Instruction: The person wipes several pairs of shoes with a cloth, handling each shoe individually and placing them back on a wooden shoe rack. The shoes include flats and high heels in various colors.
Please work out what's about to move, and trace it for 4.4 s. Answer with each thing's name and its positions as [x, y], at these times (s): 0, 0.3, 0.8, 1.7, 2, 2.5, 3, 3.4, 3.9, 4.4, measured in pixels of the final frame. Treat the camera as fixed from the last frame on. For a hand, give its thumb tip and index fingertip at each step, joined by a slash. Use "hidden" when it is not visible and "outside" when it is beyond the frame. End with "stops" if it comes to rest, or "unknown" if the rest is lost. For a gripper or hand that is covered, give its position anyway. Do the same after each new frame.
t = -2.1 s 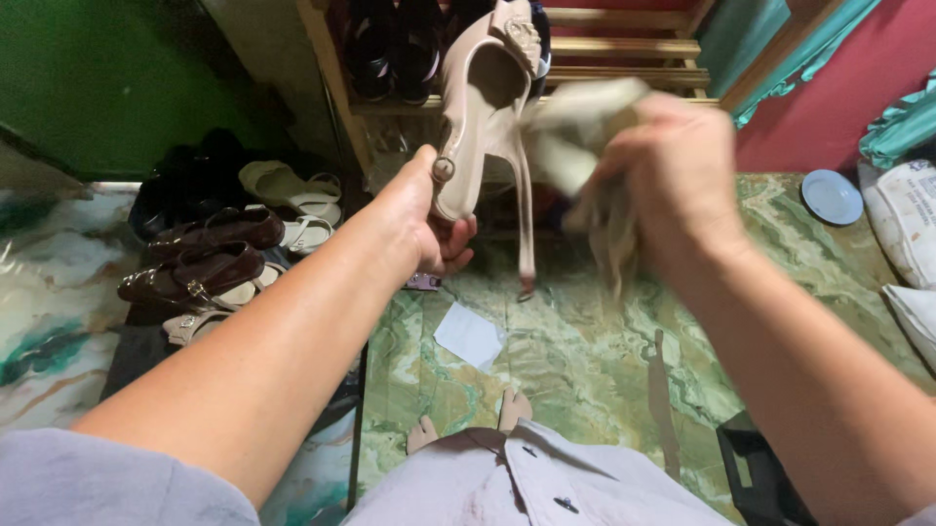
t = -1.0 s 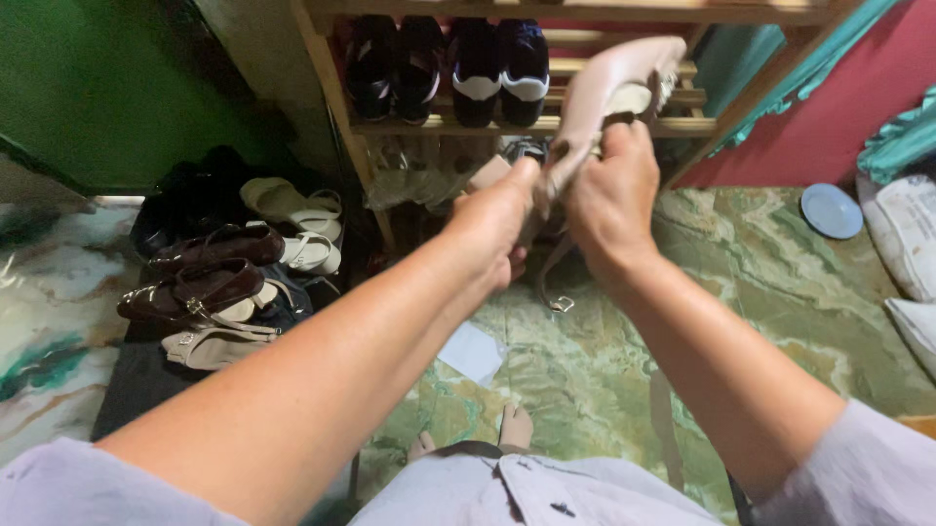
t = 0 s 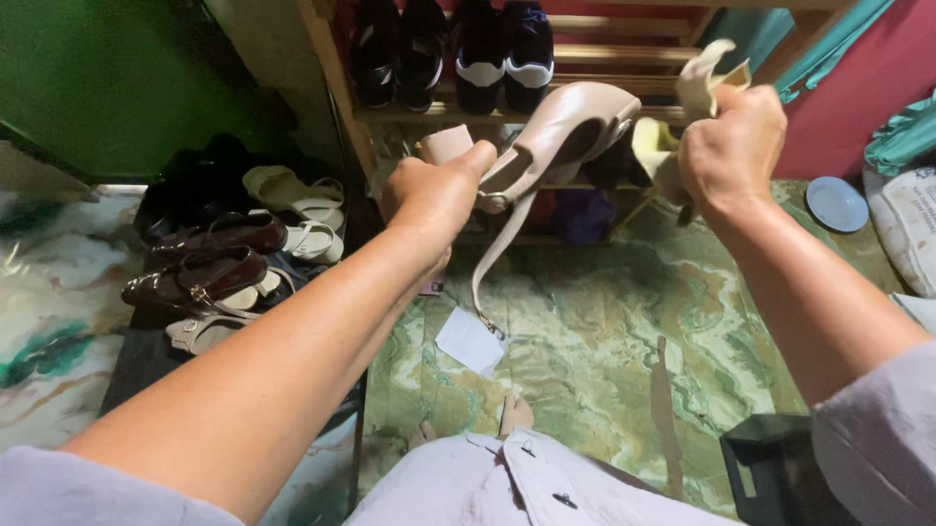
beige slingback heeled shoe: [544, 143] [538, 150] [530, 120] [467, 106] [532, 89] [488, 110] [609, 78] [682, 39] outside outside
pale yellow cloth: [680, 124] [637, 124] [564, 180] [581, 124] [481, 187] [612, 205] [604, 303] [686, 253] [704, 128] [648, 35]
left hand: [490, 158]/[469, 183] [493, 159]/[485, 196] [483, 158]/[508, 213] [470, 158]/[480, 195] [466, 204]/[492, 224] [457, 183]/[490, 211] [590, 142]/[639, 181] [680, 101]/[722, 138] [692, 3]/[734, 74] [574, 3]/outside
right hand: [657, 114]/[648, 70] [618, 176]/[611, 137] [576, 169]/[557, 156] [609, 189]/[563, 147] [552, 193]/[505, 148] [637, 197]/[643, 201] [577, 214]/[643, 158] [684, 170]/[730, 90] [717, 44]/outside outside

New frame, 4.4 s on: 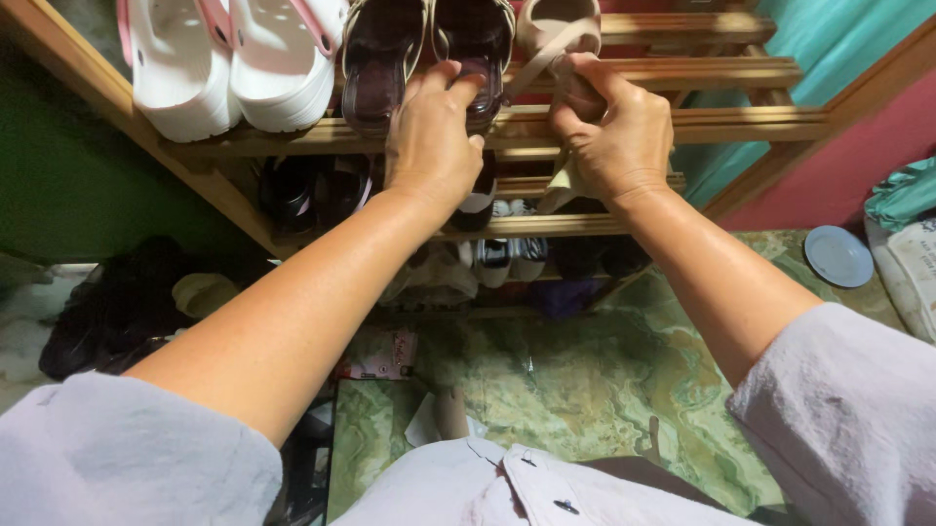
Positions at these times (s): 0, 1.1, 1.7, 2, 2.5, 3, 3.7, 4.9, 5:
beige slingback heeled shoe: [559, 47] [547, 66] [547, 66] [547, 66] hidden hidden hidden hidden hidden
beige slingback heeled shoe: [84, 511] [84, 511] [84, 511] [84, 511] [84, 511] [84, 511] [105, 525] [362, 393] [380, 397]
pale yellow cloth: [567, 183] [578, 209] [498, 324] [445, 409] outside [261, 458] [281, 477] [447, 487] [459, 502]
left hand: [474, 145]/[478, 88] [503, 145]/[476, 122] [499, 316]/[500, 308] [384, 453]/[389, 363] outside/[156, 501] outside outside [277, 496]/[292, 506] [310, 466]/[352, 498]
right hand: [560, 109]/[578, 60] [601, 138]/[615, 128] [531, 322]/[542, 284] [434, 379]/[433, 369] [189, 485]/[197, 493] [249, 437]/[261, 439] [267, 463]/[279, 456] [393, 403]/[395, 419] [414, 412]/[404, 420]

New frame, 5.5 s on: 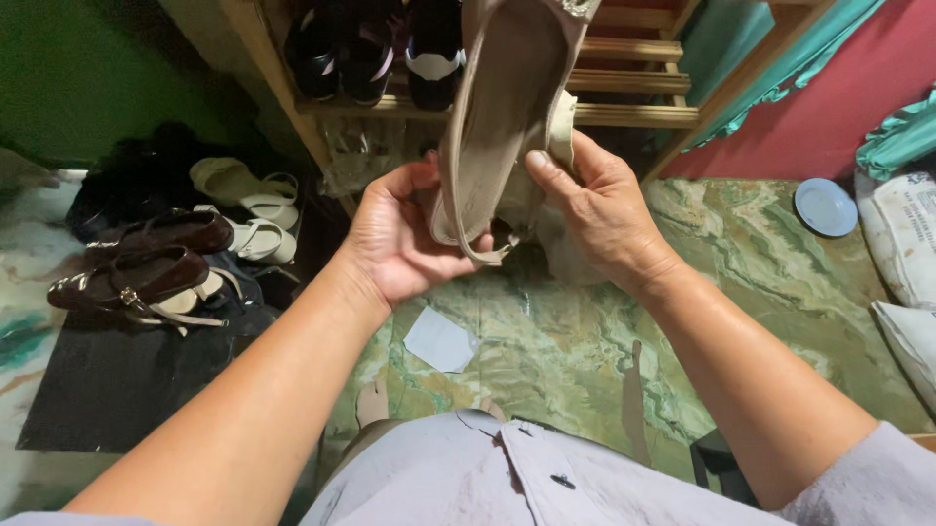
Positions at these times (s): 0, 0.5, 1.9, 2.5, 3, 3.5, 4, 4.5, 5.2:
beige slingback heeled shoe: [505, 117] [523, 88] [521, 169] [562, 172] [545, 122] [598, 166] [620, 159] [589, 100] [641, 150]
pale yellow cloth: [560, 146] [548, 109] [678, 102] [667, 217] [690, 151] [650, 116] [675, 115] [595, 121] [721, 110]
left hand: [430, 159]/[464, 171] [464, 117]/[476, 127] [491, 147]/[457, 150] [500, 176]/[528, 210] [482, 149]/[521, 179] [566, 175]/[584, 192] [588, 168]/[603, 187] [567, 115]/[590, 134] [587, 156]/[588, 175]
right hand: [533, 160]/[519, 138] [544, 91]/[540, 85] [654, 148]/[627, 89] [687, 190]/[691, 159] [683, 155]/[680, 138] [608, 136]/[621, 133] [622, 136]/[615, 142] [586, 187]/[593, 150] [673, 105]/[654, 111]

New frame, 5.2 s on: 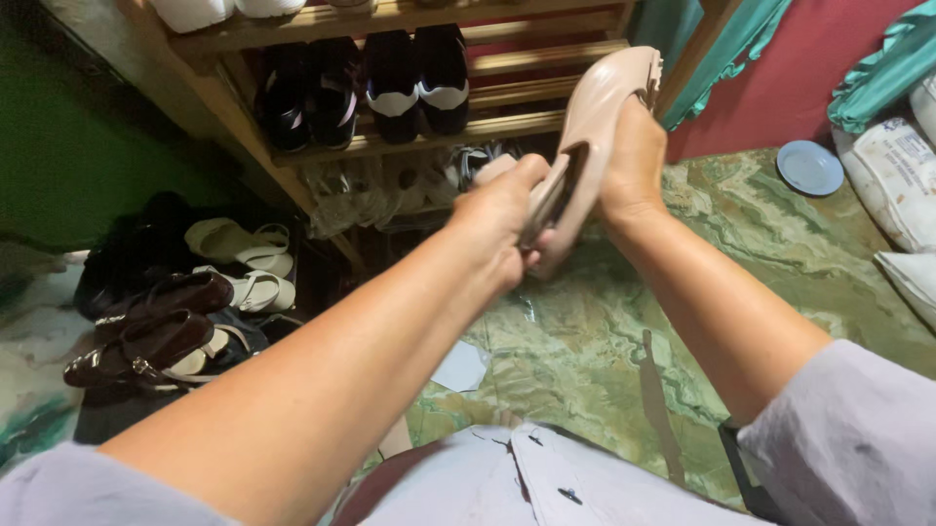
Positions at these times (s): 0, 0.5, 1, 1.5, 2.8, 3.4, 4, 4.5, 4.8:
beige slingback heeled shoe: [585, 146] [544, 166] [516, 206] [488, 132] [508, 142] [502, 119] [499, 134] [576, 113] [552, 105]
pale yellow cloth: [643, 99] [677, 77] [548, 145] [524, 228] [538, 88] [494, 271] [577, 118] [626, 45] [603, 67]
left hand: [534, 161]/[538, 178] [502, 159]/[488, 178] [502, 170]/[482, 183] [443, 173]/[493, 193] [475, 155]/[507, 180] [463, 134]/[501, 157] [464, 148]/[504, 166] [537, 145]/[549, 164] [528, 138]/[539, 149]
right hand: [598, 103]/[584, 110] [640, 116]/[631, 53] [629, 196]/[612, 142] [579, 222]/[545, 194] [534, 148]/[499, 115] [546, 254]/[513, 163] [567, 110]/[522, 94] [567, 114]/[571, 101] [556, 149]/[557, 137]

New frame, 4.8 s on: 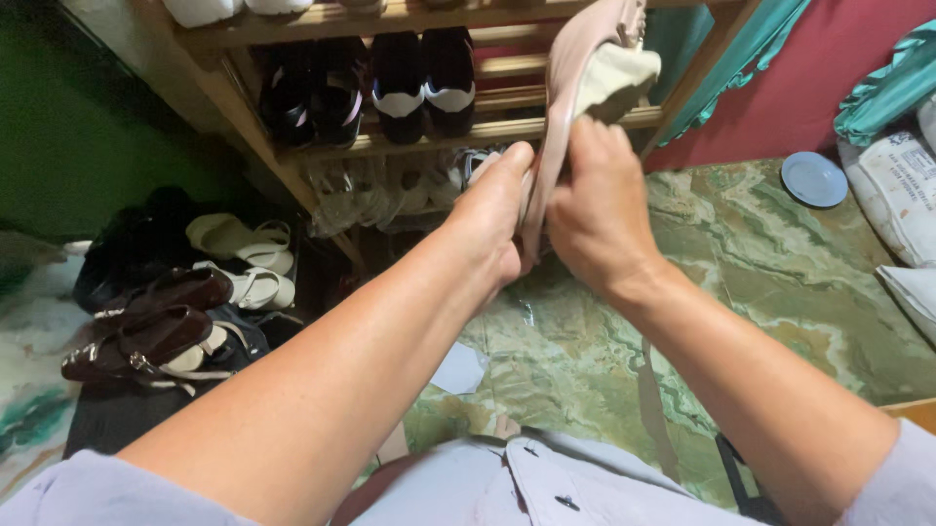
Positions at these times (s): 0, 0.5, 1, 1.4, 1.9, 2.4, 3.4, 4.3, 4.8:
beige slingback heeled shoe: [563, 117] [507, 108] [503, 156] [499, 220] [519, 175] [497, 150] [398, 142] [404, 149] [494, 202]
pale yellow cloth: [614, 80] [512, 209] [558, 160] [519, 113] [605, 136] [574, 167] [513, 180] [526, 169] [522, 128]
left hand: [538, 149]/[548, 160] [490, 138]/[494, 162] [508, 140]/[464, 143] [487, 130]/[525, 145] [531, 151]/[526, 142] [548, 176]/[527, 143] [465, 146]/[460, 162] [436, 129]/[437, 150] [459, 139]/[490, 154]
right hand: [565, 160]/[566, 148] [528, 236]/[518, 185] [561, 201]/[553, 159] [534, 205]/[530, 163] [595, 177]/[566, 136] [554, 176]/[546, 147] [568, 225]/[536, 186] [590, 234]/[556, 175] [596, 137]/[512, 139]

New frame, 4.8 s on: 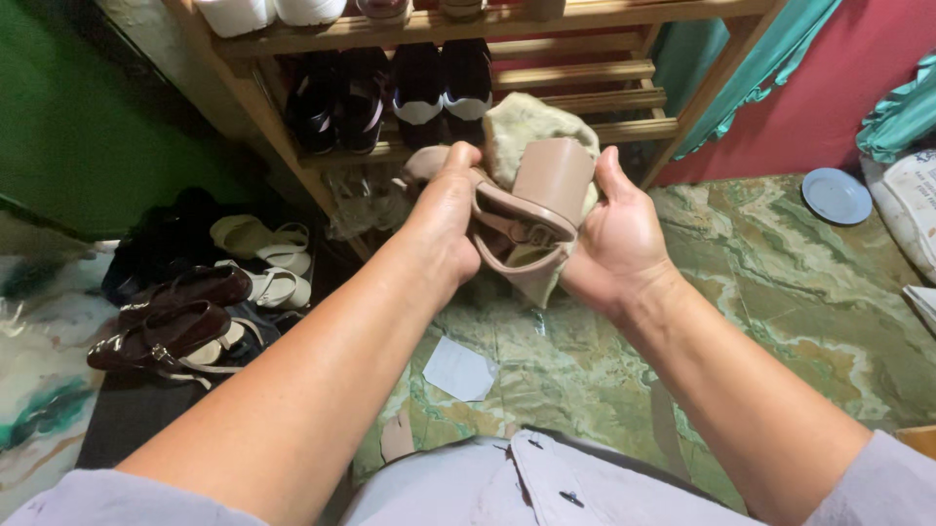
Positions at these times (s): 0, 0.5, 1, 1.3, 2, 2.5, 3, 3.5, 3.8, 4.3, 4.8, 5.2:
beige slingback heeled shoe: [505, 205] [495, 198] [445, 218] [448, 161] [444, 180] [405, 139] [476, 187] [444, 184] [506, 118] [480, 138] [489, 181] [511, 159]
pale yellow cloth: [534, 131] [598, 203] [565, 177] [547, 273] [530, 172] [510, 257] [490, 138] [590, 216] [528, 93] [674, 58] [546, 102] [610, 113]
left hand: [472, 142]/[502, 157] [464, 136]/[482, 163] [432, 161]/[447, 188] [413, 126]/[445, 146] [419, 119]/[431, 150] [413, 91]/[369, 126] [453, 124]/[486, 141] [478, 128]/[469, 149] [508, 199]/[459, 134] [458, 199]/[450, 130] [452, 190]/[473, 137] [473, 188]/[493, 137]
right hand: [608, 143]/[524, 142] [645, 142]/[599, 150] [552, 208]/[549, 179] [564, 240]/[542, 201] [563, 236]/[543, 186] [559, 277]/[523, 227] [573, 137]/[484, 148] [590, 125]/[562, 151] [546, 148]/[534, 99] [669, 122]/[648, 70] [628, 159]/[609, 91] [560, 147]/[636, 94]

